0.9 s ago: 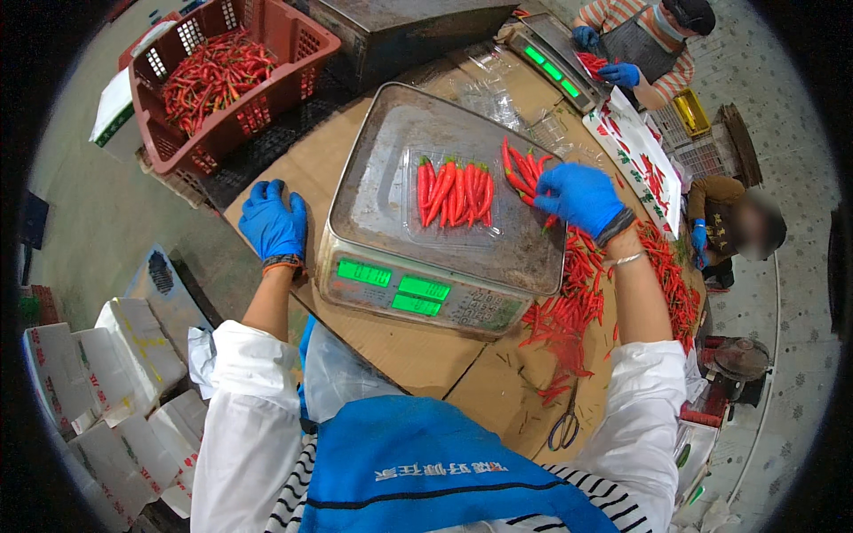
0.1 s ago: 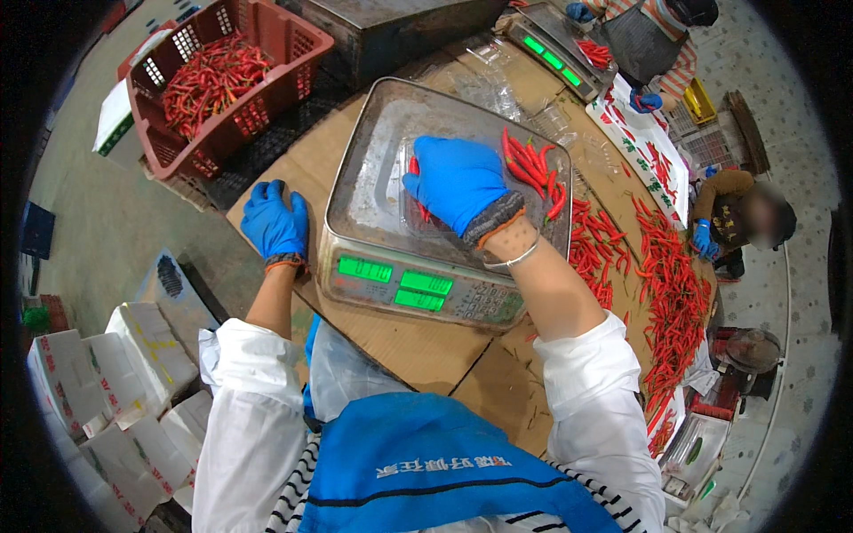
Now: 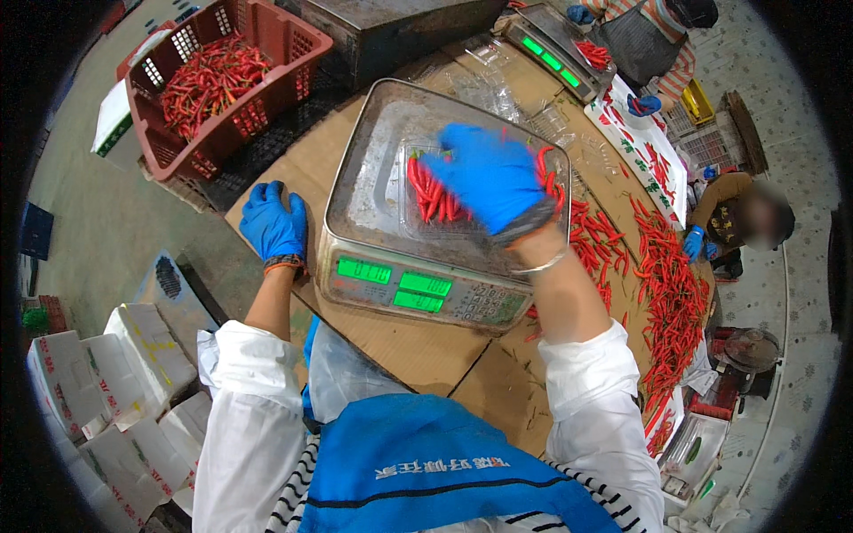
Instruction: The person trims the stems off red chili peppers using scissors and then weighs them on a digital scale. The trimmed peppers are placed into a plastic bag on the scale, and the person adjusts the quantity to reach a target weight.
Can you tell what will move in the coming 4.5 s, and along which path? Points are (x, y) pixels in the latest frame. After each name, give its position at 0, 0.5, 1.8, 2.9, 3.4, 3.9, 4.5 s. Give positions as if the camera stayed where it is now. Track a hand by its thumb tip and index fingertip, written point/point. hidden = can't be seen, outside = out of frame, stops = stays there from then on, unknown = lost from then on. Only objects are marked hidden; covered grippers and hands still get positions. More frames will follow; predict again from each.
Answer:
red chili pepper: (521, 157) (519, 149) (430, 183) stops
red chili pepper: hidden hidden (552, 140) (441, 186) stops
red chili pepper: hidden hidden hidden (518, 163) (484, 164) (456, 181) (456, 181)
red chili pepper: (558, 200) (558, 200) (558, 200) (558, 200) (557, 205) (556, 210) (478, 168)
right hand: (442, 159)/(458, 153) (514, 166)/(522, 161) (558, 160)/(561, 153) (533, 156)/(524, 146) (488, 184)/(490, 155) (566, 206)/(563, 196) (477, 177)/(484, 153)

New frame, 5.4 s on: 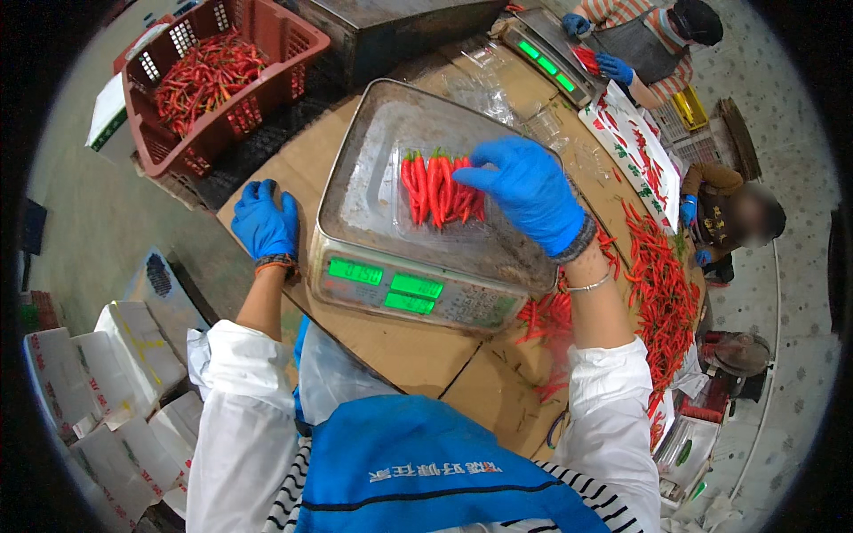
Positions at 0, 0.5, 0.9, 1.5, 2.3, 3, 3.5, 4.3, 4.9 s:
red chili pepper: hidden (531, 174) (471, 184) stops
red chili pepper: (518, 154) (518, 154) (506, 153) (461, 177) stops
long red chili pepper: hidden hidden hidden (527, 189) (527, 189) (527, 189) (531, 184) (489, 196) (489, 196)
curved red chili pepper: (539, 161) (539, 161) (539, 161) (539, 161) (539, 161) (542, 162) hidden hidden (498, 146)
right hand: (483, 185)/(468, 174) (532, 158)/(531, 150) (503, 167)/(510, 173) (545, 161)/(562, 174) (546, 202)/(552, 209) (532, 176)/(548, 181) (528, 181)/(528, 166) (512, 163)/(511, 160) (517, 162)/(513, 151)

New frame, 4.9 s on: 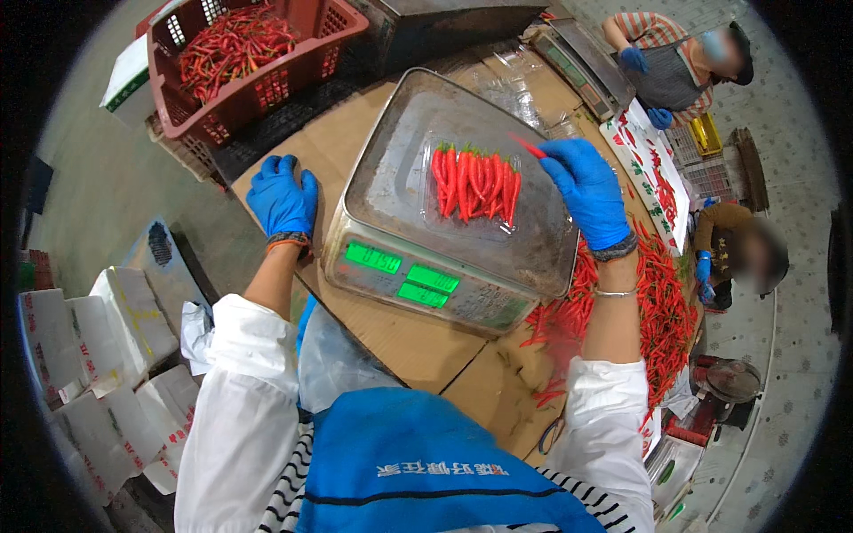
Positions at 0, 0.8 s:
right hand: (546, 166)/(543, 155) (454, 184)/(438, 153)

